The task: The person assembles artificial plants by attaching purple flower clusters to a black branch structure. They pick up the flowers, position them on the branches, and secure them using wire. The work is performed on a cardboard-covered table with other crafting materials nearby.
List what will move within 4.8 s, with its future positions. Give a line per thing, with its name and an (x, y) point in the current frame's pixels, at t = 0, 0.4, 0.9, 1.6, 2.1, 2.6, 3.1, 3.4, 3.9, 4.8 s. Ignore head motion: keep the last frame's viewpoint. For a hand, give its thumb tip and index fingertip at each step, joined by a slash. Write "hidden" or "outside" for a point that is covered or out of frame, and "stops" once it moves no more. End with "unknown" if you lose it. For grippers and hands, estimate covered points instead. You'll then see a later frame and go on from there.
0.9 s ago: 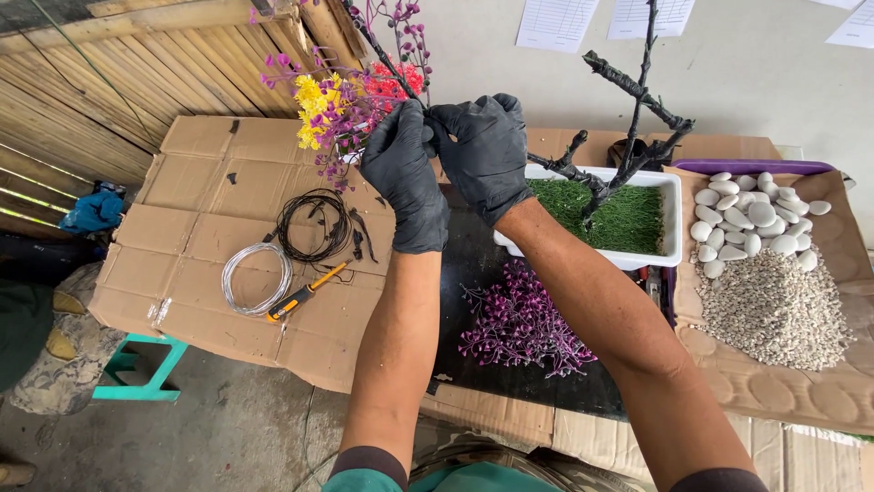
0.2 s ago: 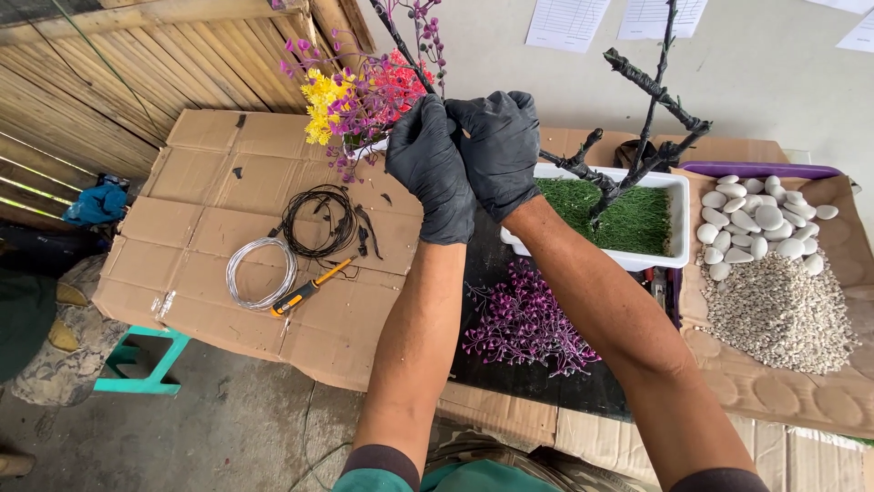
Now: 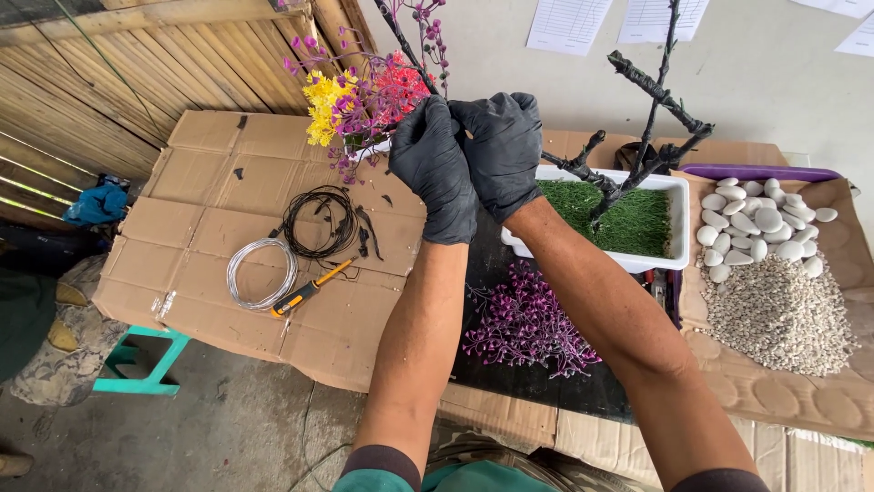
purple flower sprig: (358, 102) (357, 101) (354, 109) (355, 109) (358, 105) (357, 109) (354, 103) (356, 103) (359, 104) (359, 133)
left hand: (452, 95)/(434, 100) (439, 99)/(433, 100) (425, 109)/(419, 105) (447, 96)/(427, 102) (434, 103)/(431, 103) (433, 116)/(421, 110) (426, 102)/(424, 102) (429, 100)/(423, 103) (432, 103)/(437, 104) (445, 142)/(426, 125)
right hand: (428, 117)/(460, 91) (449, 119)/(452, 102) (444, 113)/(449, 102) (421, 109)/(450, 100) (452, 116)/(447, 111) (442, 115)/(440, 109) (439, 119)/(439, 111) (440, 118)/(441, 111) (452, 116)/(442, 117) (453, 131)/(453, 96)

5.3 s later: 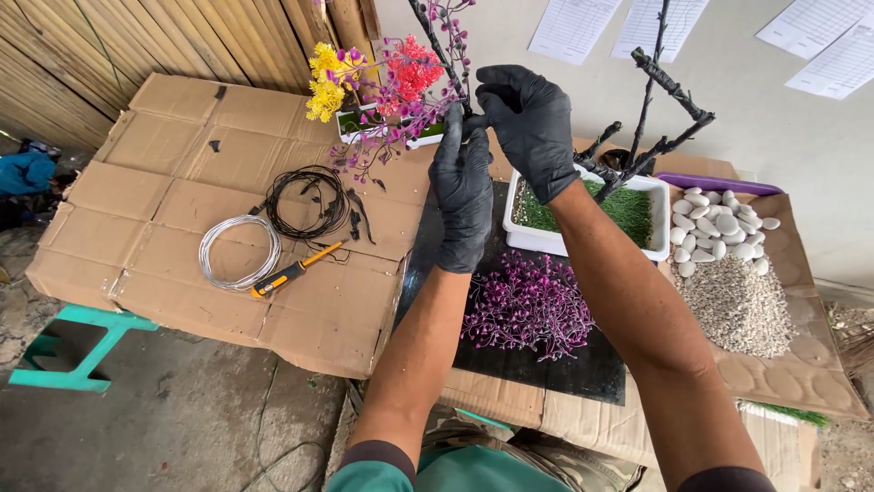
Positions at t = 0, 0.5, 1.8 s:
left hand: (476, 139)/(453, 109) (482, 143)/(445, 108) (509, 362)/(550, 332)
right hand: (487, 95)/(479, 77) (495, 85)/(480, 76) (577, 388)/(581, 344)

